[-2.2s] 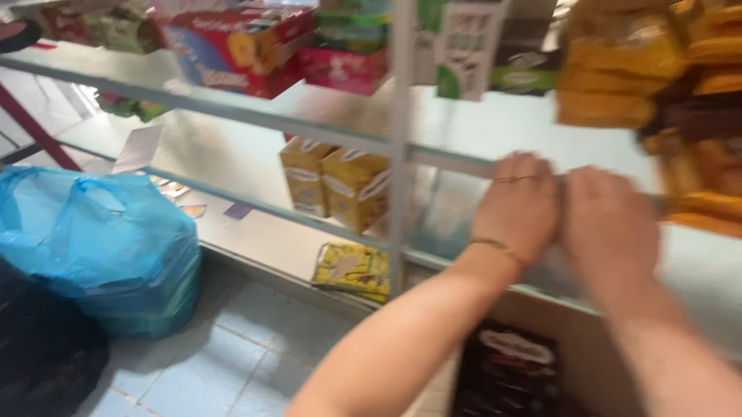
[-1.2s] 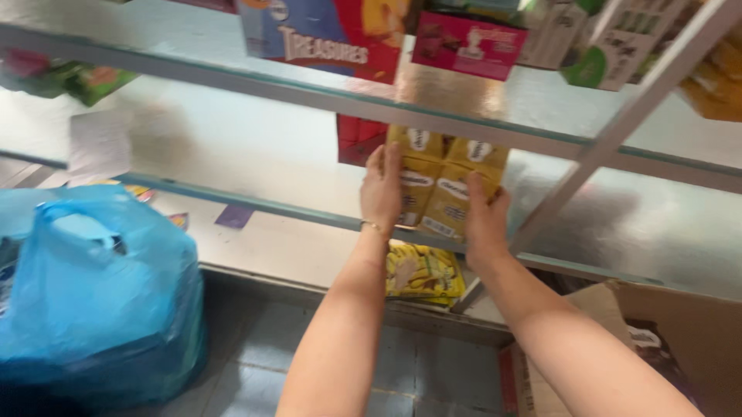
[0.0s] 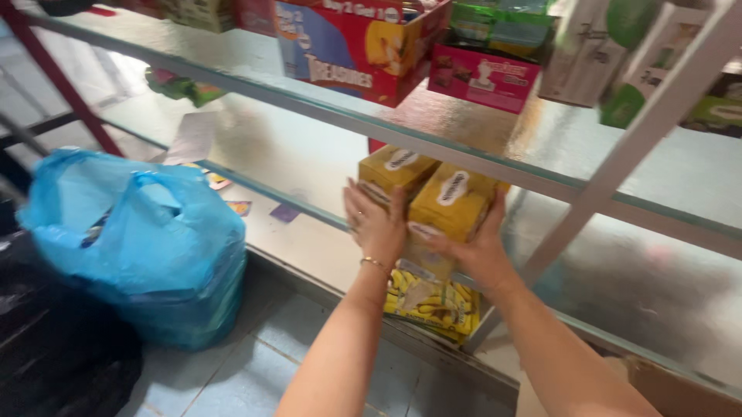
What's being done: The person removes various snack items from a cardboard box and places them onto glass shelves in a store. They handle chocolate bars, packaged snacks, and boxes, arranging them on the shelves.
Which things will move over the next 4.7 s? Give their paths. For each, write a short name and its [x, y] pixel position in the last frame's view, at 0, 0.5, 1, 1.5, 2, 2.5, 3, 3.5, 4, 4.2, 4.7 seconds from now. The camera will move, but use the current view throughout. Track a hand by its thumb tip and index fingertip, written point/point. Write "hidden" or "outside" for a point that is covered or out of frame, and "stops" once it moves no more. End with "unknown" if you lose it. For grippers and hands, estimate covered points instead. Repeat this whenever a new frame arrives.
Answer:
yellow Chocolatos box: [452, 214] [438, 242] hidden hidden hidden hidden hidden hidden hidden hidden hidden
left hand: [394, 191]/[349, 183] [371, 270]/[377, 240] unknown
right hand: [432, 243]/[494, 184] [408, 278]/[468, 182] unknown

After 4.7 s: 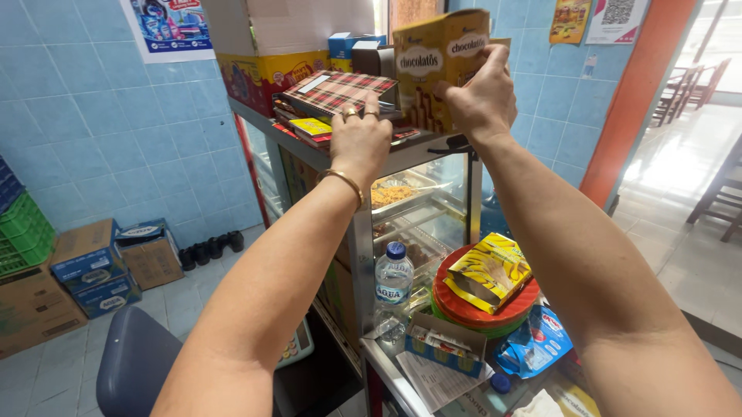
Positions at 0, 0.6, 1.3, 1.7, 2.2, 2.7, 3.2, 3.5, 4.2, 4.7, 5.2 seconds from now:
yellow Chocolatos box: [441, 72] [419, 84] hidden hidden hidden hidden hidden hidden hidden hidden hidden
left hand: [380, 132]/[376, 133] [380, 124]/[377, 123] [470, 357]/[482, 309] outside outside outside outside outside outside outside outside/[363, 408]
right hand: [438, 87]/[481, 52] [415, 99]/[454, 82] [519, 286]/[534, 267] outside outside outside outside outside outside outside outside

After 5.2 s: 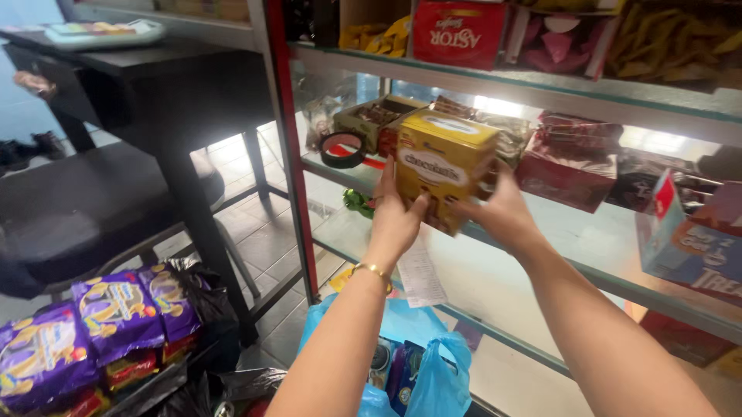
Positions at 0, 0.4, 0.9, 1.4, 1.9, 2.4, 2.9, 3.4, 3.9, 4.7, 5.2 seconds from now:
yellow Chocolatos box: [443, 168] [409, 142] [410, 165] [410, 165] [410, 165] [410, 165] [410, 165] [410, 165] [410, 165] hidden hidden
red and blue Treasures display box: [699, 237] [699, 237] [699, 237] [684, 262] [639, 263] [607, 267] [613, 283] [639, 286] [563, 335] outside outside
left hand: [424, 197]/[386, 157] [411, 200]/[395, 156] [640, 261]/[614, 206] [651, 287]/[627, 234] [653, 329]/[611, 268] [555, 257]/[495, 246] [574, 261]/[531, 267] [595, 270]/[571, 270] outside/[478, 347] outside outside
right hand: [452, 209]/[484, 158] [421, 184]/[436, 158] outside [699, 313]/outside [647, 300]/[694, 270] [667, 310]/[681, 274] [680, 296]/[666, 281] [725, 296]/[739, 281] [667, 328]/[659, 304] outside/[451, 410] [387, 404]/[384, 390]

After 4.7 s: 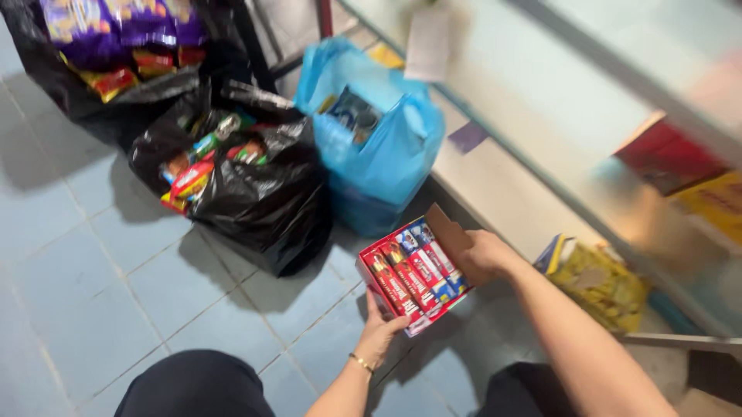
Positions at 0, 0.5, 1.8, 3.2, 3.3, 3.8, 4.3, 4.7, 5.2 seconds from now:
red and blue Treasures display box: [415, 273] [355, 230] [355, 203] stops
red and blue chocolate bar bundle: [424, 266] [424, 266] [380, 221] [382, 218] [383, 217] [399, 212] [418, 210] [398, 215] [401, 221]
left hand: [407, 321]/[369, 286] [352, 268]/[350, 257] [360, 200]/[358, 199] [362, 203]/[359, 197] [361, 203]/[360, 200] [359, 202]/[356, 195] [388, 210]/[394, 207] [395, 207]/[404, 198] [399, 209]/[405, 202]
right hand: [461, 257]/[460, 244] [401, 224]/[402, 214] [399, 228]/[407, 221] [382, 226]/[391, 220] [383, 225]/[392, 217] [401, 227]/[408, 213] [422, 213]/[429, 204] [407, 207]/[408, 202] [398, 223]/[404, 213]

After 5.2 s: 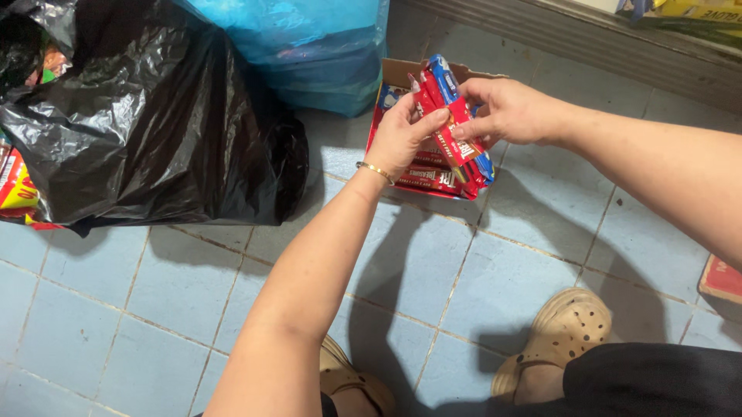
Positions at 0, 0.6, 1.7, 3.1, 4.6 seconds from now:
red and blue chocolate bar bundle: [452, 125] [412, 120] [429, 140] hidden [416, 129]
red and blue chocolate bar bundle: [412, 162] [412, 162] [412, 162] [443, 104] [407, 135]
left hand: [442, 109]/[441, 93] [424, 181]/[416, 144] [409, 163]/[409, 146] [438, 111]/[437, 97] [371, 96]/[372, 111]
right hand: [453, 132]/[448, 111] [427, 131]/[426, 110] [449, 173]/[450, 161] [446, 95]/[442, 88] [433, 159]/[440, 134]

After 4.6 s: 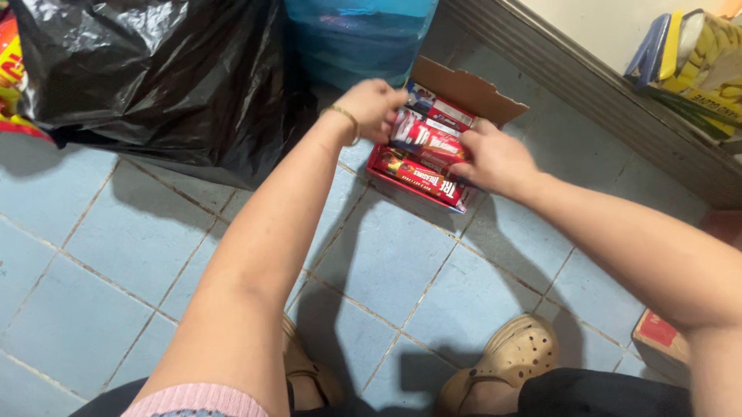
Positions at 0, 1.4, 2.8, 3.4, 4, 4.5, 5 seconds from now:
red and blue chocolate bar bundle: [430, 139] [431, 171] hidden [446, 177] stops
red and blue chocolate bar bundle: [420, 177] [420, 177] [471, 137] [443, 189] [436, 204] [441, 198] [446, 193]
left hand: [407, 93]/[402, 108] [415, 152]/[405, 145] [454, 122]/[455, 109] [415, 183]/[435, 173] [415, 212]/[421, 195] [470, 235]/[484, 178] [589, 184]/[607, 128]
right hand: [450, 167]/[462, 146] [448, 185]/[446, 168] [469, 133]/[466, 128] [470, 209]/[475, 188] [459, 227]/[456, 213] [460, 230]/[454, 218] [682, 138]/[699, 131]

